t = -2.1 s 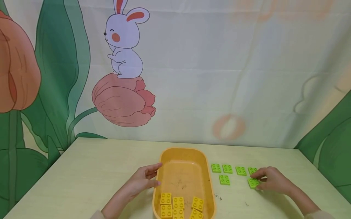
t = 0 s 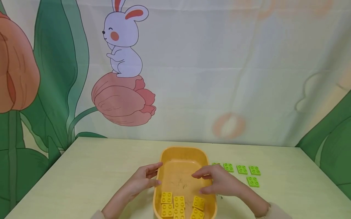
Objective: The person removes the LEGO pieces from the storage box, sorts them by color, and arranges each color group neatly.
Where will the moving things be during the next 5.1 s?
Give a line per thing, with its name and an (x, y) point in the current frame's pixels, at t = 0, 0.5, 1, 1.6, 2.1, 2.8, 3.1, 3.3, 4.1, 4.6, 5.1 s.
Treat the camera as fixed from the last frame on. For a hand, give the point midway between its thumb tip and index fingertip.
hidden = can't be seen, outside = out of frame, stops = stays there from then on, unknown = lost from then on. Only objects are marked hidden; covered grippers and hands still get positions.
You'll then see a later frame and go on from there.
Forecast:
yellow square LEGO brick: (179, 202) (179, 202) (179, 202) (179, 202) (181, 200) (202, 181) (215, 177) (222, 179) (224, 192) stops
right hand: (194, 178) (180, 190) (178, 195) (178, 195) (180, 192) (199, 177) (211, 173) (217, 174) (220, 186) stops

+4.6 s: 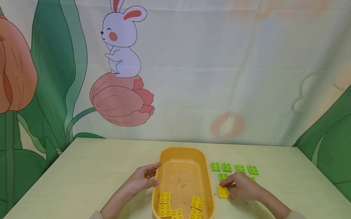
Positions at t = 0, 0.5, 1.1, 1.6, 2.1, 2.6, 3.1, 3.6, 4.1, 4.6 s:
yellow square LEGO brick: (177, 214) (177, 214) (177, 214) (177, 214) (177, 214) (178, 214) (178, 214) (178, 214) (179, 210) (186, 200)
right hand: (219, 186) (219, 186) (210, 176) (187, 188) (177, 201) (174, 206) (174, 207) (172, 209) (177, 204) (184, 194)

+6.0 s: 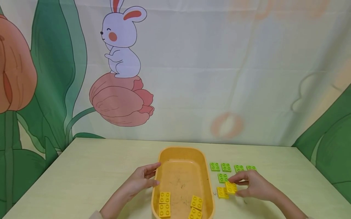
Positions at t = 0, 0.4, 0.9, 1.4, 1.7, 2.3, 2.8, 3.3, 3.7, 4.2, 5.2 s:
yellow square LEGO brick: (231, 187) (234, 189) (237, 191) stops
right hand: (226, 181) (228, 183) (231, 185) (231, 186) (231, 187) (230, 182) (211, 179) (180, 190) (169, 201) (167, 204) (165, 203)

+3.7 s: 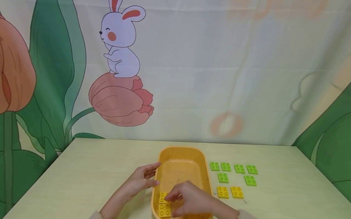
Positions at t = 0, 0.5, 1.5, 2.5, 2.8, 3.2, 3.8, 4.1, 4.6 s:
yellow square LEGO brick: (165, 210) (164, 210) (166, 209) (214, 182) (229, 189) (235, 198) (235, 204) stops
right hand: (169, 200) (167, 203) (166, 202) (210, 178) (223, 183) (229, 193) (231, 198) stops

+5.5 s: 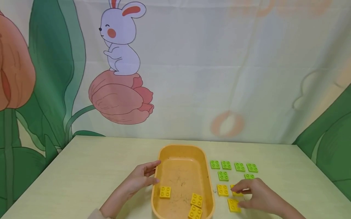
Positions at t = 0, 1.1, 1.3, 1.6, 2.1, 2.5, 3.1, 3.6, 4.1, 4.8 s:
yellow square LEGO brick: (165, 192) (165, 192) (165, 192) (165, 192) (165, 192) (173, 189) (217, 178) (242, 183) (252, 188) (252, 193)
right hand: (228, 192) (170, 184) (168, 185) (165, 186) (166, 186) (174, 182) (213, 173) (235, 177) (246, 183) (246, 187)

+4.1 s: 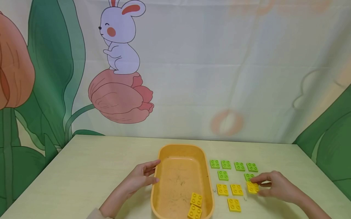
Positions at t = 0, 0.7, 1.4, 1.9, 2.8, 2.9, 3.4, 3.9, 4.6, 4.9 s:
yellow square LEGO brick: (195, 212) (195, 212) (195, 212) (195, 212) (195, 212) (195, 212) (194, 213) (194, 213) (192, 202) (206, 189)
right hand: (246, 182) (246, 186) (246, 186) (243, 181) (194, 194) (192, 198) (191, 206) (190, 205) (190, 196) (202, 184)

